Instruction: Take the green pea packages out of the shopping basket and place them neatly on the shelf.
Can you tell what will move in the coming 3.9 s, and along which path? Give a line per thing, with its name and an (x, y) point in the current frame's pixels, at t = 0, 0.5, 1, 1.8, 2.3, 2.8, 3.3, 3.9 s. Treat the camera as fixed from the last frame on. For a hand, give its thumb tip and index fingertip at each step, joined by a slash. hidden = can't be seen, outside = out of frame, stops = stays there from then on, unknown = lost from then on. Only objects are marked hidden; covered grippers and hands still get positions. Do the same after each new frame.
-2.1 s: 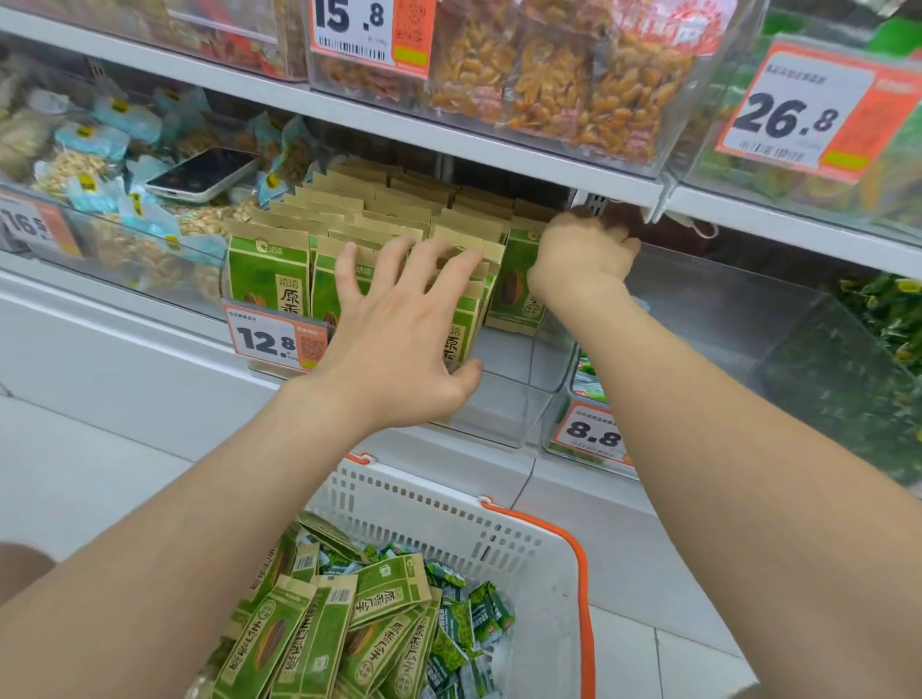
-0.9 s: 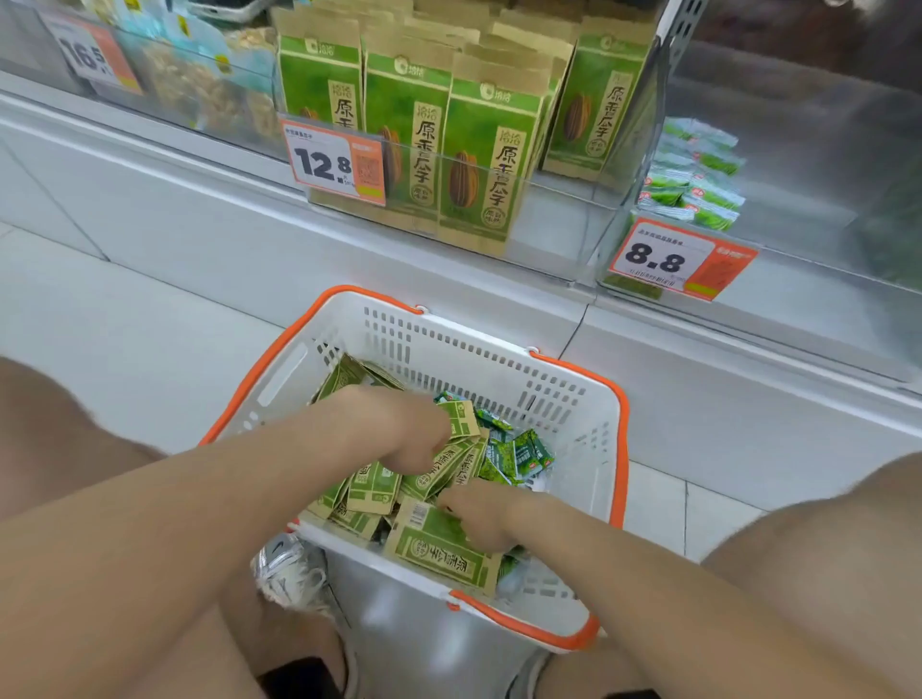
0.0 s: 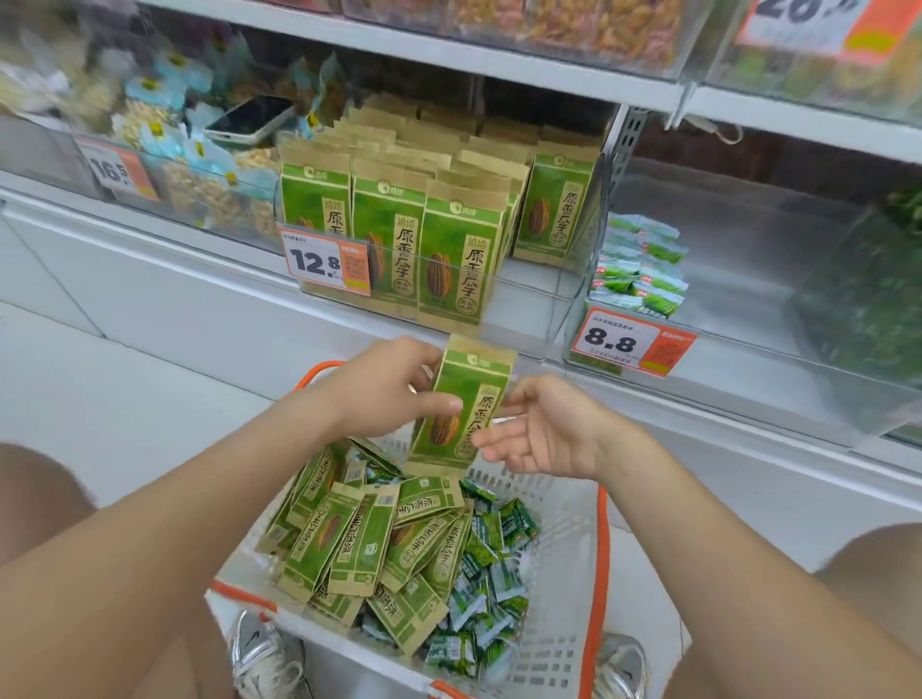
green and tan seed packet: (461, 406) (471, 345) (596, 185) (546, 228) (544, 218) (542, 221) (533, 206) (550, 205)
left hand: (460, 409)/(457, 389) (461, 303)/(494, 300) (478, 232)/(481, 202) (507, 248)/(492, 169) (504, 248)/(495, 170) (509, 248)/(492, 169) (487, 229)/(487, 203) (405, 496)/(404, 493)
right hand: (499, 404)/(474, 421) (479, 326)/(489, 323) (609, 163)/(652, 144) (545, 213)/(554, 188) (579, 177)/(575, 148) (568, 184)/(571, 147) (558, 198)/(570, 175) (484, 499)/(480, 500)

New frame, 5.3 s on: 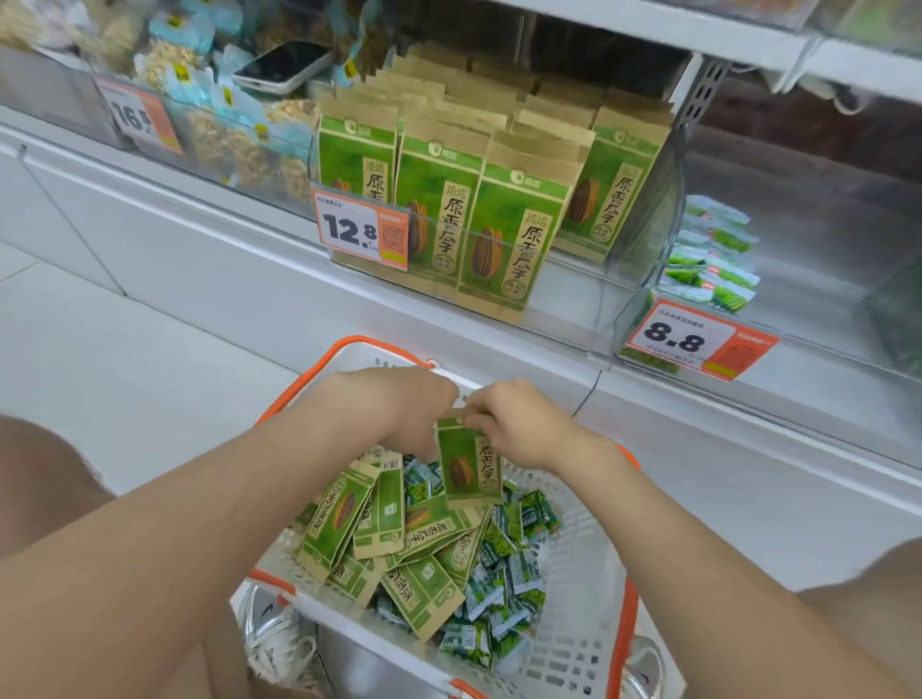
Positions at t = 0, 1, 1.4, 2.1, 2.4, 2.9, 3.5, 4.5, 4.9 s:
green and tan seed packet: (468, 461) (683, 155) (652, 151) (598, 194) (595, 196) (614, 178) stops
green and tan seed packet: (429, 527) (429, 527) (429, 527) (429, 527) (429, 527) (429, 527) (429, 527) (446, 461) (557, 308)
left hand: (433, 447)/(438, 412) (542, 177)/(535, 187) (570, 235)/(546, 238) (572, 230)/(549, 242) (548, 250)/(549, 243) (498, 353)/(481, 356) (407, 472)/(392, 487) (489, 474)/(465, 417) (568, 318)/(568, 306)
right hand: (471, 417)/(476, 434) (723, 113)/(734, 110) (678, 126)/(700, 108) (643, 165)/(646, 145) (639, 172)/(677, 118) (532, 333)/(523, 329) (474, 536)/(442, 503) (504, 455)/(468, 403) (609, 270)/(635, 180)

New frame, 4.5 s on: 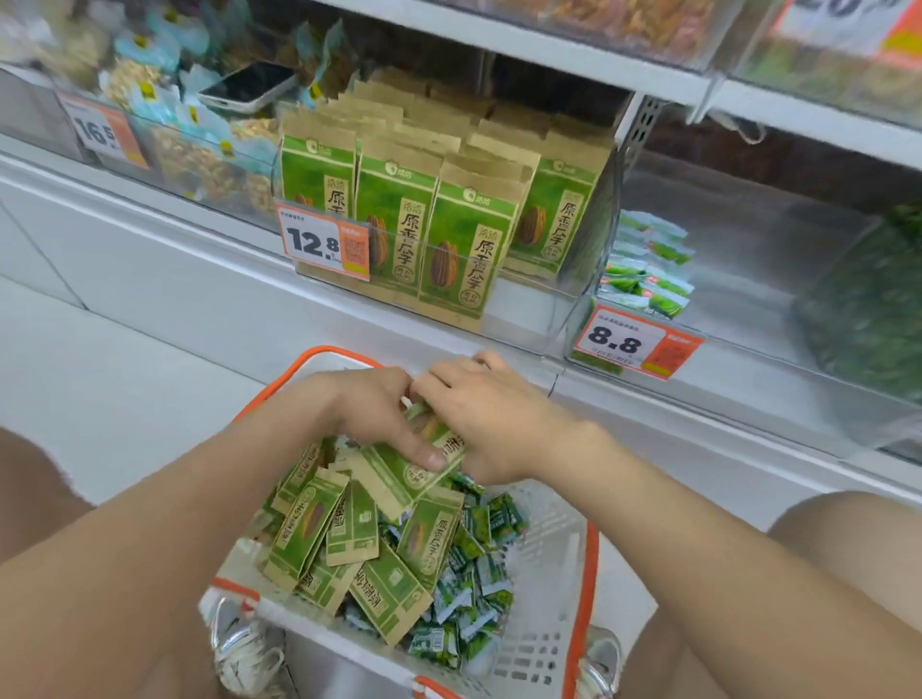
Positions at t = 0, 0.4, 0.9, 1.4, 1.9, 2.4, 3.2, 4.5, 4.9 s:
green and tan seed packet: (408, 461) (500, 313) (516, 248) (612, 158) (575, 209) (554, 222) (547, 217) (540, 224) (546, 218)
left hand: (446, 471)/(427, 420) (511, 322)/(514, 311) (464, 194)/(491, 254) (535, 182)/(518, 202) (531, 251)/(503, 181) (510, 243)/(501, 189) (508, 253)/(495, 171) (510, 275)/(495, 271) (509, 287)/(491, 289)
right hand: (463, 454)/(428, 405) (546, 278)/(566, 198) (518, 272)/(518, 265) (618, 162)/(651, 123) (587, 198)/(598, 148) (595, 190)/(595, 163) (589, 197)/(581, 173) (570, 216)/(559, 181) (584, 195)/(574, 162)

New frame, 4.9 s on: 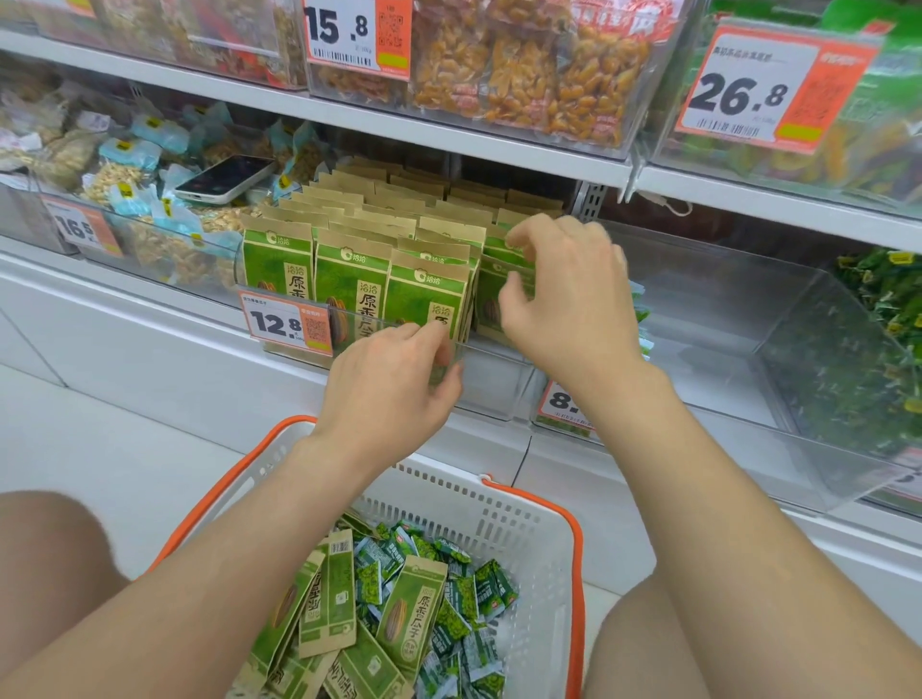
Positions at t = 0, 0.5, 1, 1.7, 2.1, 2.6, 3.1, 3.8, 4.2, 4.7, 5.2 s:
green and tan seed packet: (497, 293) (509, 308) (509, 308) (509, 308) (509, 308) hidden hidden hidden hidden hidden hidden
green and tan seed packet: (366, 672) (366, 672) outside (443, 530) (479, 464) (511, 370) (557, 241) (509, 297) (506, 298) (529, 330) (529, 330)
left hand: (460, 364)/(443, 367) (372, 611)/(378, 616) (351, 679)/(385, 664) (460, 456)/(477, 461) (477, 397)/(472, 446) (468, 304)/(479, 346) (443, 279)/(442, 256) (471, 325)/(456, 270) (472, 323)/(446, 264) (450, 499)/(422, 510) (393, 612)/(440, 605)
right hand: (522, 277)/(512, 247) (446, 557)/(453, 551) (454, 592)/(455, 599) (484, 521)/(448, 471) (488, 439)/(528, 421) (528, 314)/(533, 325) (572, 226)/(593, 193) (532, 261)/(534, 243) (532, 271)/(534, 232) (465, 465)/(483, 466) (476, 525)/(485, 529)

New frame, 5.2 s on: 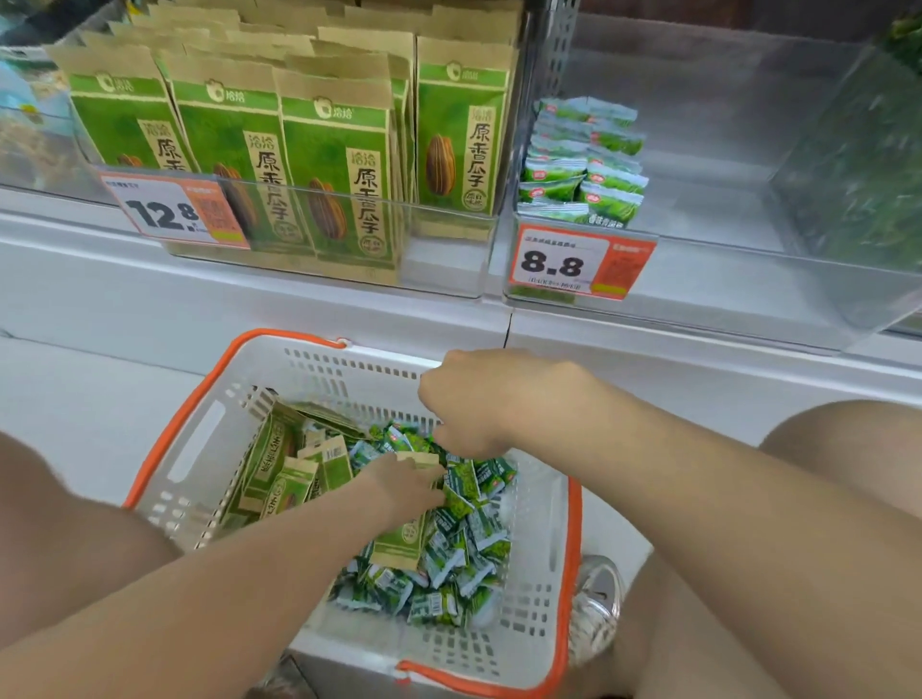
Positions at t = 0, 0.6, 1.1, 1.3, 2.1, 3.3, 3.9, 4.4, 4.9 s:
green and tan seed packet: (405, 519) (445, 487) (459, 361) (453, 257) outside (439, 174) (452, 147) (452, 200) (452, 200)
left hand: (391, 503)/(439, 491) (428, 457)/(440, 456) (453, 298)/(432, 281) (409, 164)/(410, 187) (342, 83)/(347, 80) (374, 149)/(363, 84) (373, 154)/(364, 86) (350, 204)/(335, 227) (281, 492)/(314, 471)
right hand: (453, 414)/(463, 417) (484, 390)/(495, 394) (449, 265)/(459, 286) (492, 118)/(525, 235) outside (424, 210)/(454, 123) (475, 162)/(458, 35) (376, 177)/(379, 174) (359, 431)/(355, 435)

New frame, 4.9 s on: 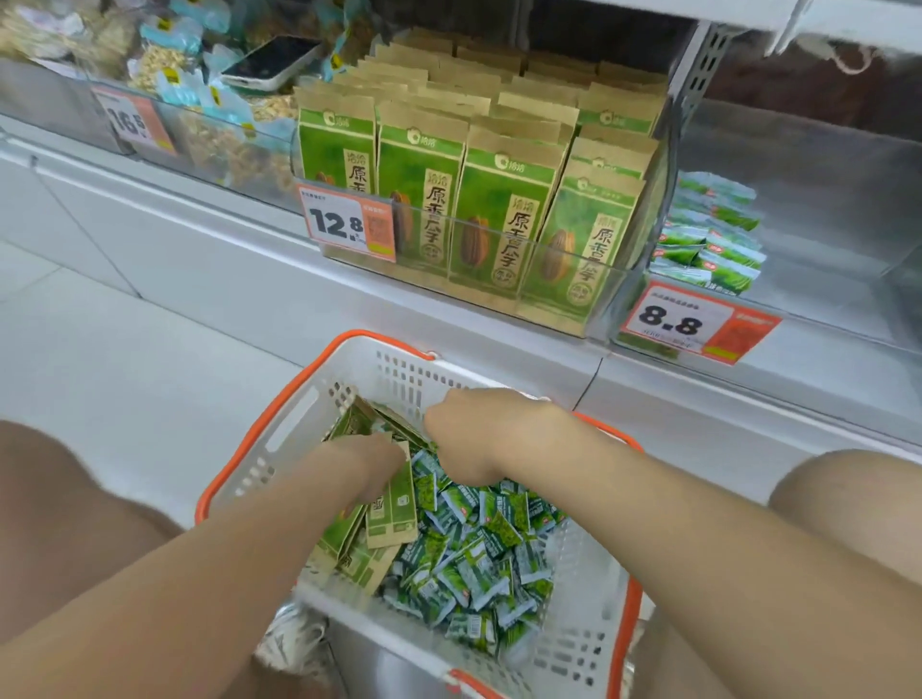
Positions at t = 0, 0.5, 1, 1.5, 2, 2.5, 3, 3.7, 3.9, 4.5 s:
green and tan seed packet: (340, 533) (342, 512) (502, 444) (569, 305) (723, 65) (598, 197) (581, 242) (584, 218) (579, 234) (589, 234)
left hand: (354, 483)/(383, 470) (362, 478)/(368, 471) (461, 381)/(457, 380) (552, 347)/(559, 316) (515, 236)/(519, 205) (522, 253)/(530, 237) (522, 252)/(529, 238) (527, 250)/(534, 234) (527, 251)/(532, 235) (396, 455)/(397, 460)
right hand: (457, 439)/(453, 442) (449, 438)/(448, 442) (508, 420)/(534, 409) (545, 269)/(577, 180) (703, 110)/(726, 90) (600, 184)/(609, 100) (573, 228)/(614, 206) (585, 227)/(613, 140) (594, 233)/(612, 145) (471, 431)/(473, 435)

